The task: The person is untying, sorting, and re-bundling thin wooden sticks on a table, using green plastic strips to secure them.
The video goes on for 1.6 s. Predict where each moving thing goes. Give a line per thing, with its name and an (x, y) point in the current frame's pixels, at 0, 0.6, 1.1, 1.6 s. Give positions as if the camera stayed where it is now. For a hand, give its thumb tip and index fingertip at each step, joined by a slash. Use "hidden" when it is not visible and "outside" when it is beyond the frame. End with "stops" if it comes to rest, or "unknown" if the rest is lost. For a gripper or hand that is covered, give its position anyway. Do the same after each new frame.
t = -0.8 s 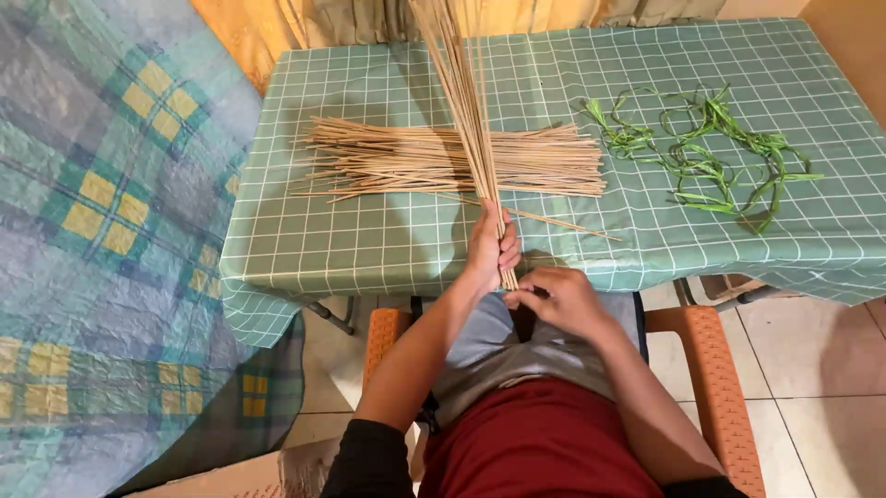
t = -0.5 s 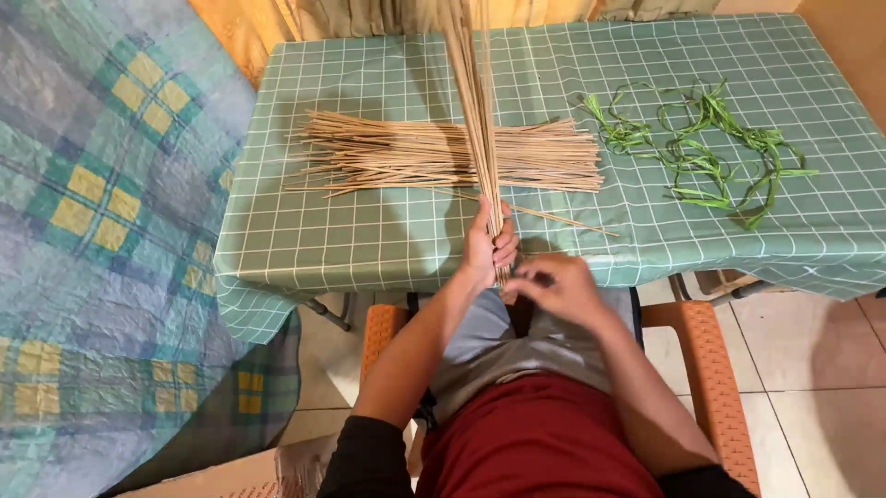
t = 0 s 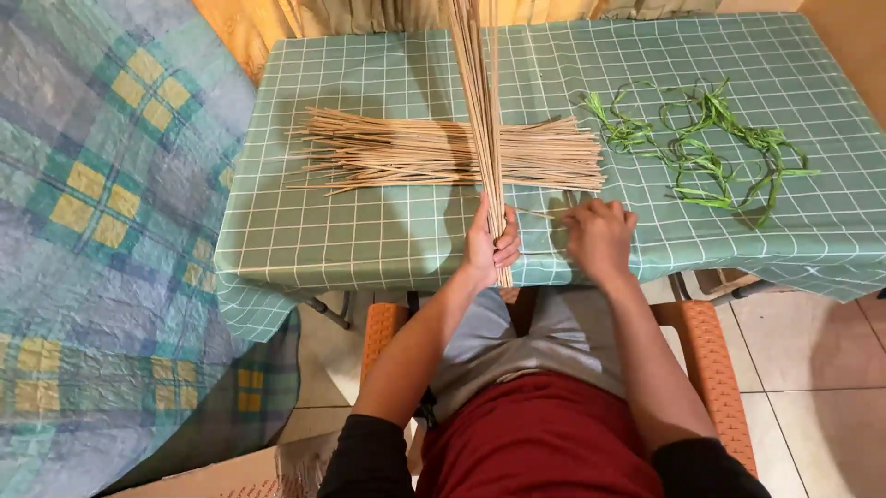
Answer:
single thin wooden stick: (529, 212) (574, 157) (501, 197) hidden
left hand: (480, 194)/(513, 218) (484, 196)/(512, 222) (517, 208)/(515, 224) (506, 195)/(507, 230)
right hand: (574, 221)/(570, 221) (616, 215)/(613, 210) (514, 251)/(508, 246) (511, 314)/(526, 275)

